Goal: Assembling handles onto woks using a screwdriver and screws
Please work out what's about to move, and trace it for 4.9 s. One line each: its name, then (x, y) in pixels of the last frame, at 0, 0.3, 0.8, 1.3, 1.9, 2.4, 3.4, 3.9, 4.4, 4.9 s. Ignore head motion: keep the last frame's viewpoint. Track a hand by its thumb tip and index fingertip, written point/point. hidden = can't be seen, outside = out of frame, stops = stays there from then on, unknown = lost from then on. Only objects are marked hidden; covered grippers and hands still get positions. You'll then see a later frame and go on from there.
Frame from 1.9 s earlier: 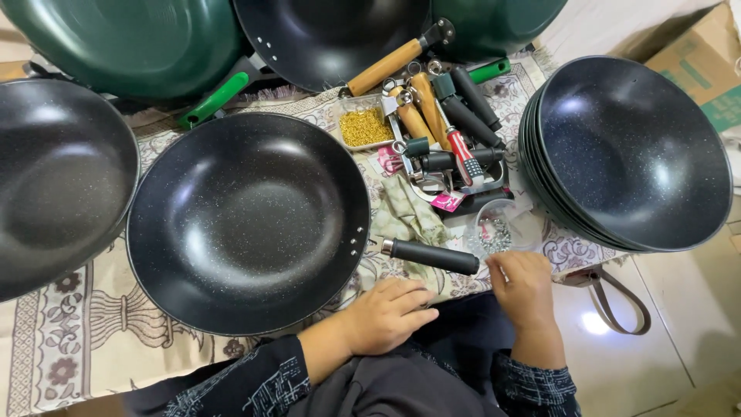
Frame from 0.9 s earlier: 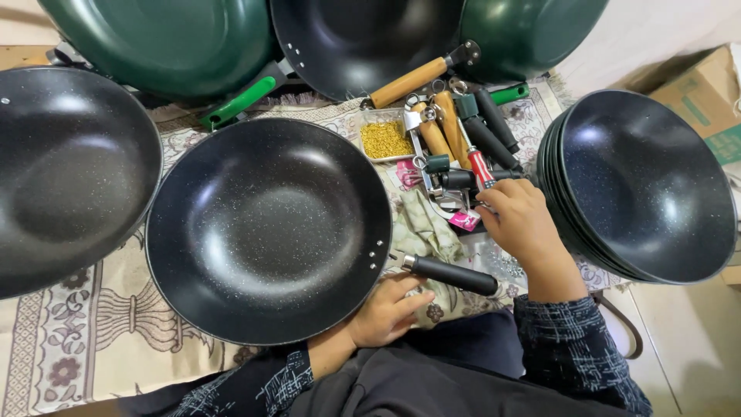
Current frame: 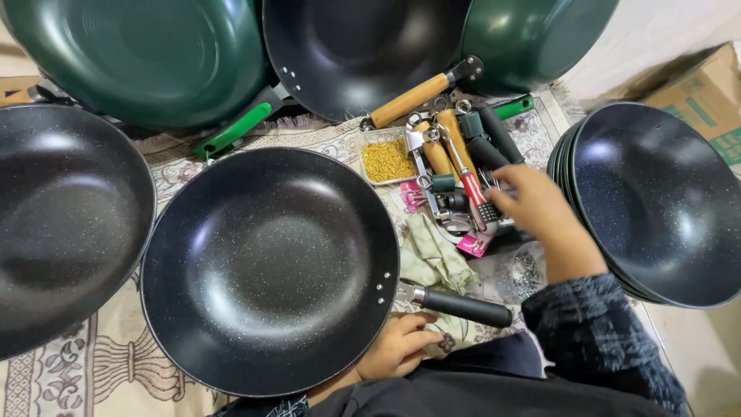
green handle end cap with long ring bolt: (471, 125) (471, 125) (467, 121) (542, 109) (598, 267) (551, 378) (636, 374) (616, 361) (559, 332) (528, 325)
left hand: (423, 356)/(440, 337) (422, 356)/(439, 338) (424, 357)/(440, 339) (424, 359)/(441, 342) (422, 367)/(434, 357) (424, 335)/(438, 309) (468, 351)/(479, 329) (466, 325)/(486, 293) (410, 317)/(417, 278) (408, 313)/(418, 280)
right hand: (495, 194)/(497, 177) (499, 147)/(498, 132) (467, 141)/(472, 114) (528, 125)/(540, 97) (571, 262)/(590, 235) (533, 374)/(540, 338) (655, 372)/(636, 358) (632, 359)/(620, 351) (578, 325)/(564, 313) (547, 321)/(534, 308)

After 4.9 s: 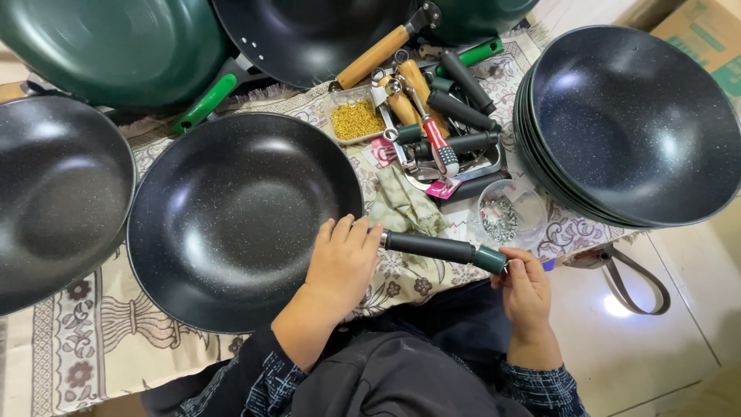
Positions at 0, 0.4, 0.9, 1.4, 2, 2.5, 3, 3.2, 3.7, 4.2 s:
left hand: (377, 255)/(380, 222) (378, 254)/(382, 222) (378, 255)/(381, 222) (388, 261)/(392, 223) (473, 270)/(477, 242) (471, 272)/(474, 243) stops
right hand: (519, 261)/(506, 249) (509, 263)/(494, 252) (486, 274)/(506, 256) (492, 271)/(504, 248) (494, 269)/(499, 252) (503, 273)/(508, 265) (500, 278)/(506, 263) (509, 267)/(500, 260) (499, 273)/(502, 264) (495, 279)/(504, 267)

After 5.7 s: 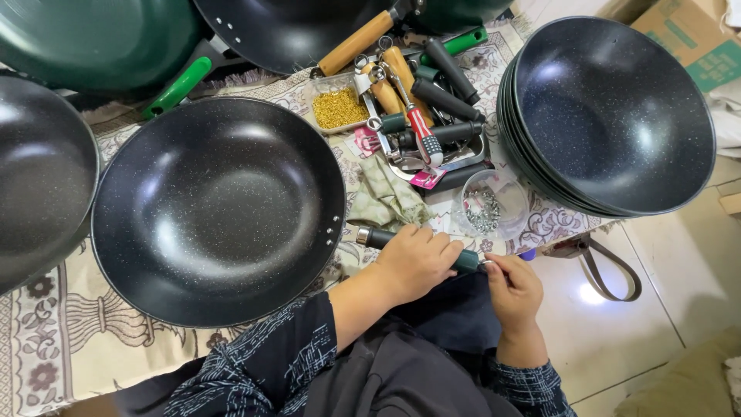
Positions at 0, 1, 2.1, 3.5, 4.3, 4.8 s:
right hand: (486, 264)/(486, 257) (476, 274)/(495, 254) (483, 259)/(481, 250) (490, 256)/(482, 242) (506, 268)/(502, 261) (486, 267)/(498, 247)

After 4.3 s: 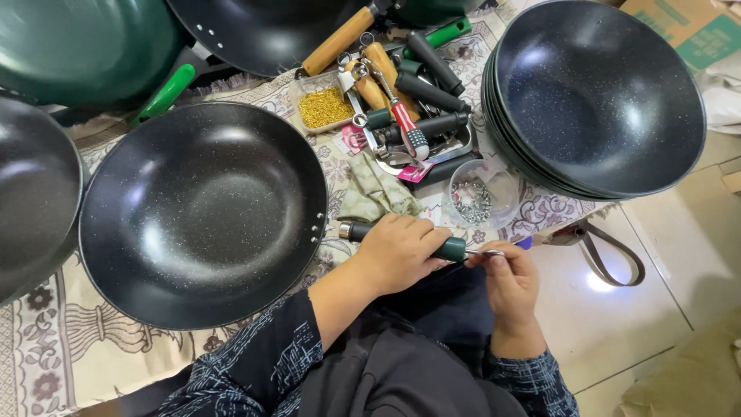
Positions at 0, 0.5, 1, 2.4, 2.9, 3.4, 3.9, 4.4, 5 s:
green handle end cap with long ring bolt: (453, 249) (473, 249) (625, 279) (508, 256) (551, 272) (476, 251) (457, 246) stops
left hand: (445, 261)/(445, 229) (441, 262)/(451, 226) (446, 259)/(455, 229) (446, 266)/(457, 225) (414, 255)/(423, 228) (417, 243)/(418, 226) (416, 242)/(417, 226) (418, 238)/(425, 231) (441, 240)/(448, 232)
right hand: (497, 258)/(492, 251) (477, 258)/(489, 237) (635, 296)/(654, 274) (510, 272)/(528, 251) (567, 284)/(578, 268) (494, 258)/(496, 242) (465, 256)/(472, 238) (475, 244)/(469, 232) (460, 256)/(469, 238)

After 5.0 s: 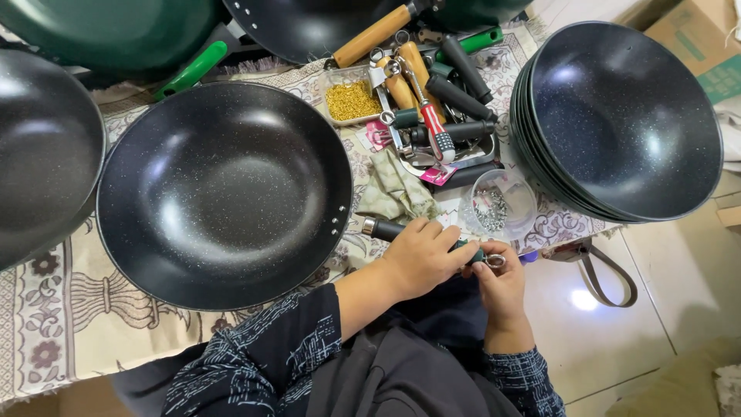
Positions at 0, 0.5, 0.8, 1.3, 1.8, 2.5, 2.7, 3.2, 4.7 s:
left hand: (467, 246)/(475, 239) (465, 260)/(466, 236) (465, 261)/(465, 236) (463, 260)/(465, 236) (464, 261)/(465, 234) (465, 258)/(462, 233) stops
right hand: (474, 264)/(483, 247) (477, 268)/(498, 257) (485, 264)/(491, 256) (490, 254)/(488, 243) (488, 262)/(493, 251) (485, 263)/(492, 254) (487, 259)/(490, 249) (478, 267)/(497, 251) (475, 263)/(490, 251)

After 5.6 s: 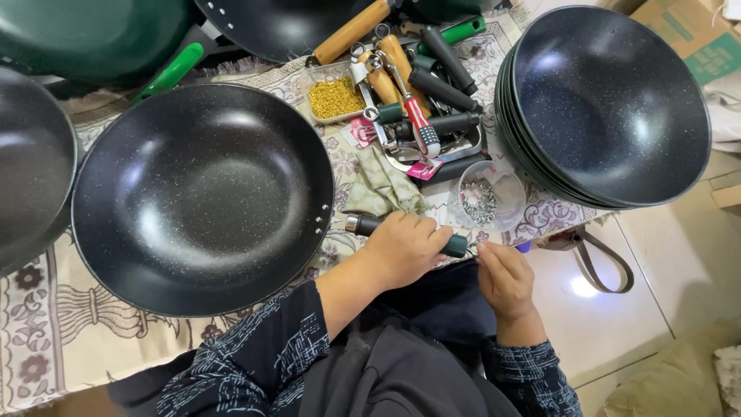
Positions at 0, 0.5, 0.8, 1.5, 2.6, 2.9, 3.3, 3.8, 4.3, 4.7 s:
right hand: (476, 254)/(476, 243) (464, 257)/(484, 239) (471, 248)/(471, 238) (468, 250)/(465, 243) (474, 245)/(473, 239) (463, 255)/(466, 235) (481, 237)/(466, 255) (470, 246)/(471, 234) (477, 238)/(471, 263) (461, 250)/(471, 233)

